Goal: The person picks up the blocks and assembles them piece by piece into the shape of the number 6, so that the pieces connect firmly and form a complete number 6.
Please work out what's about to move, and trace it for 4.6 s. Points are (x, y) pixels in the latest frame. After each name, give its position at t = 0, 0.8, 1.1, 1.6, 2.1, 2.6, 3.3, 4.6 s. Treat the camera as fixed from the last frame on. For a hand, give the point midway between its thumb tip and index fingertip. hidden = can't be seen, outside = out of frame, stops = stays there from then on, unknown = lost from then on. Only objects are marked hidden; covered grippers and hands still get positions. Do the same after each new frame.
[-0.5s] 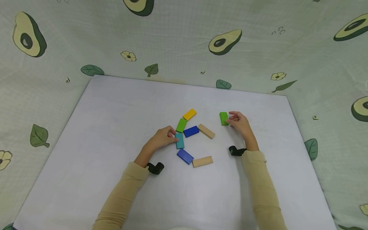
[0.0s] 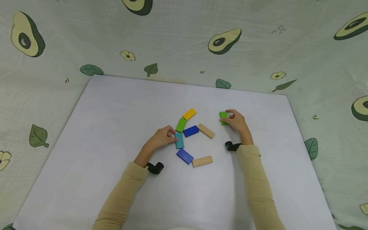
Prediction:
green rectangular block: (224, 118) (224, 118) (224, 118) (224, 119) (225, 119) (224, 125) (217, 144) (211, 148)
right hand: (226, 115) (226, 115) (226, 115) (226, 115) (227, 116) (227, 122) (219, 141) (214, 146)

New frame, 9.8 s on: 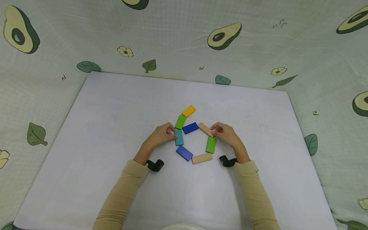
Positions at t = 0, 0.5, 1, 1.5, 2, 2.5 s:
right hand: (213, 131) (213, 130) (205, 125) (195, 126) (193, 127) unknown

